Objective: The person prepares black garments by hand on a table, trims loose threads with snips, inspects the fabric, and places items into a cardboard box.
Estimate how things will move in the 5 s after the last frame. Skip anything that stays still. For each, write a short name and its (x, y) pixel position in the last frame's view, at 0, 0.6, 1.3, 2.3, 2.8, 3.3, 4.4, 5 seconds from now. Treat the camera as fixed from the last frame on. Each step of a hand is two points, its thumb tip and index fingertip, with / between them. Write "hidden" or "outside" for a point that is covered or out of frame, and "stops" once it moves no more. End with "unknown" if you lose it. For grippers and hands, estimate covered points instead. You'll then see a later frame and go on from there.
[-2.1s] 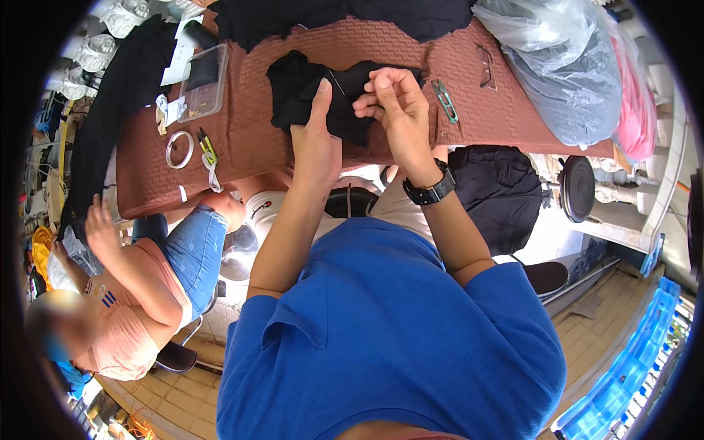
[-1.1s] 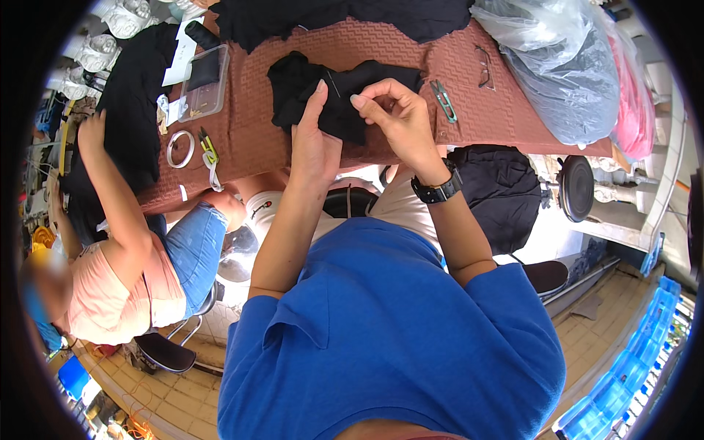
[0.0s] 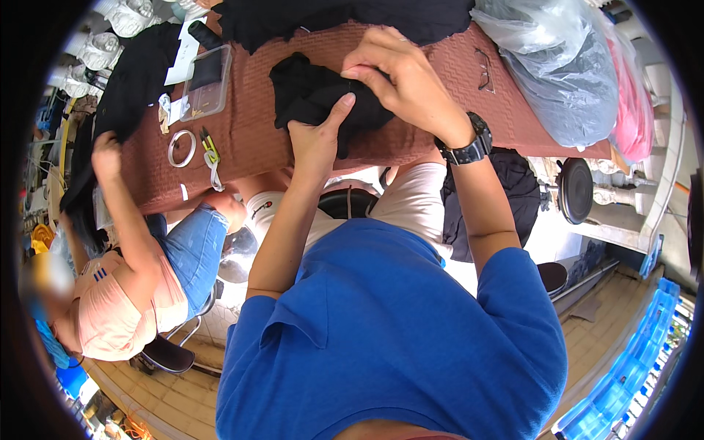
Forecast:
black garment with small white label: (328, 97) (337, 97) (330, 92) (342, 99) (340, 103) (341, 103) (329, 104) (330, 102)
sewing needle with black thread: hidden (347, 83) (343, 85) hidden hidden hidden (324, 87) (327, 88)
left hand: (352, 95)/(347, 88) (336, 82)/(340, 82) (335, 88)/(341, 81) (325, 91)/(327, 90) (324, 107)/(322, 105) (319, 101)/(320, 98) (310, 92)/(317, 85) (321, 93)/(327, 87)
right hand: (355, 71)/(356, 67) (359, 106)/(361, 103) (347, 108)/(357, 83) outside unknown

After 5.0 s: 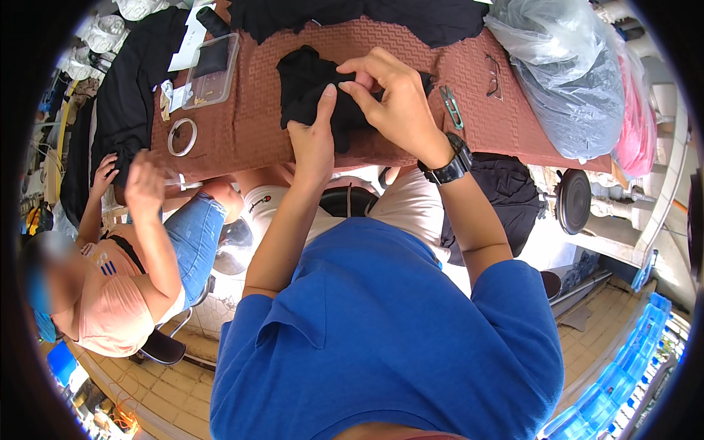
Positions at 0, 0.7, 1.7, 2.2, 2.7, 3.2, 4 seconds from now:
black garment with small white label: (339, 99) (341, 101) (349, 92) (332, 92) (340, 71) (352, 98) (363, 100)
sewing needle with black thread: (338, 85) (333, 83) (294, 84) (280, 86) (294, 83) (331, 86) hidden
left hand: (330, 89)/(336, 83) (335, 89)/(333, 79) (327, 66)/(318, 58) (264, 66)/(276, 60) (258, 70)/(281, 63) (301, 85)/(315, 87) (327, 108)/(330, 105)
right hand: (347, 87)/(344, 72) (341, 79)/(348, 72) (337, 30)/(332, 36) (369, 73)/(369, 68) (420, 7)/(412, 7) (333, 100)/(335, 80) (655, 223)/(648, 208)

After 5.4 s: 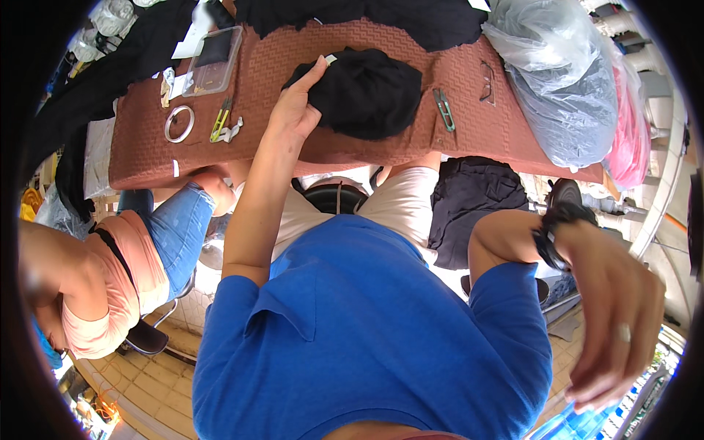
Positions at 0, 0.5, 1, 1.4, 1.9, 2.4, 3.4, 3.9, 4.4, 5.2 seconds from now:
black garment with small white label: (361, 93) (340, 97) (339, 95) (340, 95) (339, 96) (338, 96) (342, 105) (351, 97) (353, 97) (337, 97)
left hand: (321, 61)/(332, 62) (326, 72)/(329, 70) (326, 74)/(326, 72) (325, 75)/(325, 71) (324, 75)/(323, 73) (324, 77)/(327, 76) (329, 83)/(322, 83) (324, 82)/(318, 96) (318, 88)/(312, 92) (324, 78)/(326, 77)
right hand: (624, 341)/(616, 366) (343, 89)/(343, 79) (342, 89)/(342, 80) (342, 87)/(341, 79) (338, 89)/(338, 80) (335, 87)/(337, 82) (337, 73)/(338, 64) outside unknown

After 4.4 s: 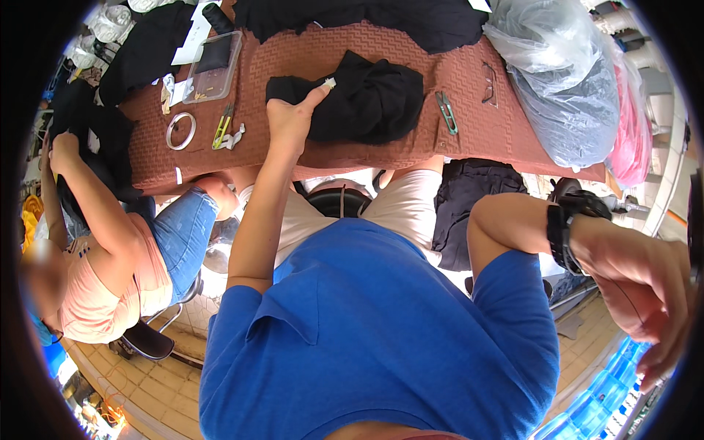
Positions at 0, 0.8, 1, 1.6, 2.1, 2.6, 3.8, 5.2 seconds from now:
black garment with small white label: (357, 101) (343, 102) (343, 102) (343, 103) (345, 103) (350, 97) (364, 101) (339, 103)
left hand: (323, 92)/(317, 96) (329, 83)/(331, 82) (329, 83)/(330, 82) (329, 84)/(329, 83) (332, 85)/(332, 85) (332, 88)/(324, 87) (327, 88)/(312, 100) (322, 78)/(324, 76)

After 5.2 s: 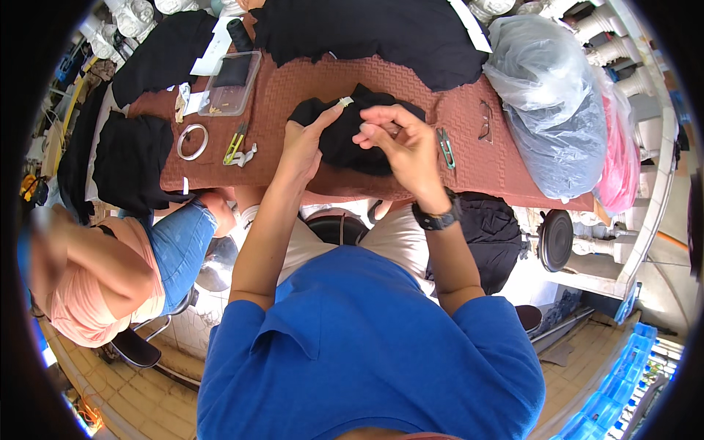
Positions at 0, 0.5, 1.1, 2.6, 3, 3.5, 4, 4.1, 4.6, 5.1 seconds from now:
left hand: (338, 109)/(338, 107) (335, 109)/(338, 107) (335, 108)/(336, 107) (339, 115)/(334, 118) (341, 114)/(333, 127) (328, 119)/(314, 137) (335, 112)/(336, 111) (335, 112)/(336, 111) (334, 113)/(333, 111) (335, 110)/(331, 117)
right hand: (367, 129)/(364, 117) (355, 118)/(356, 113) (353, 120)/(353, 113) (354, 117)/(354, 108) (365, 88)/(362, 84) (683, 305)/(678, 295) (358, 122)/(358, 113) (356, 121)/(354, 111) (356, 120)/(353, 110) (354, 122)/(353, 119)

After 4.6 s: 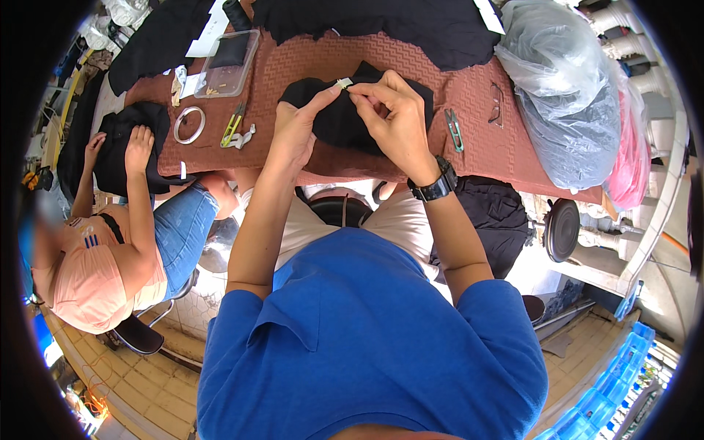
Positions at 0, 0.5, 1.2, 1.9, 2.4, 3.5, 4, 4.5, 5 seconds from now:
black garment with small white label: (348, 114) (347, 114) (365, 108) (383, 96) (359, 118) (368, 116) (373, 116) (373, 113) (377, 111)
sewing needle with black thread: (347, 89) (345, 96) hidden hidden (338, 114) hidden hidden hidden hidden
left hand: (335, 91)/(334, 89) (337, 89)/(332, 96) (348, 91)/(353, 69) (311, 79)/(350, 98) (315, 124)/(334, 119) (352, 108)/(347, 104) (354, 108)/(347, 110) (345, 93)/(347, 92) (352, 72)/(358, 74)
right hand: (359, 99)/(355, 88) (356, 101)/(355, 97) (357, 45)/(346, 54) (330, 126)/(326, 111) (360, 126)/(356, 112) outside unknown

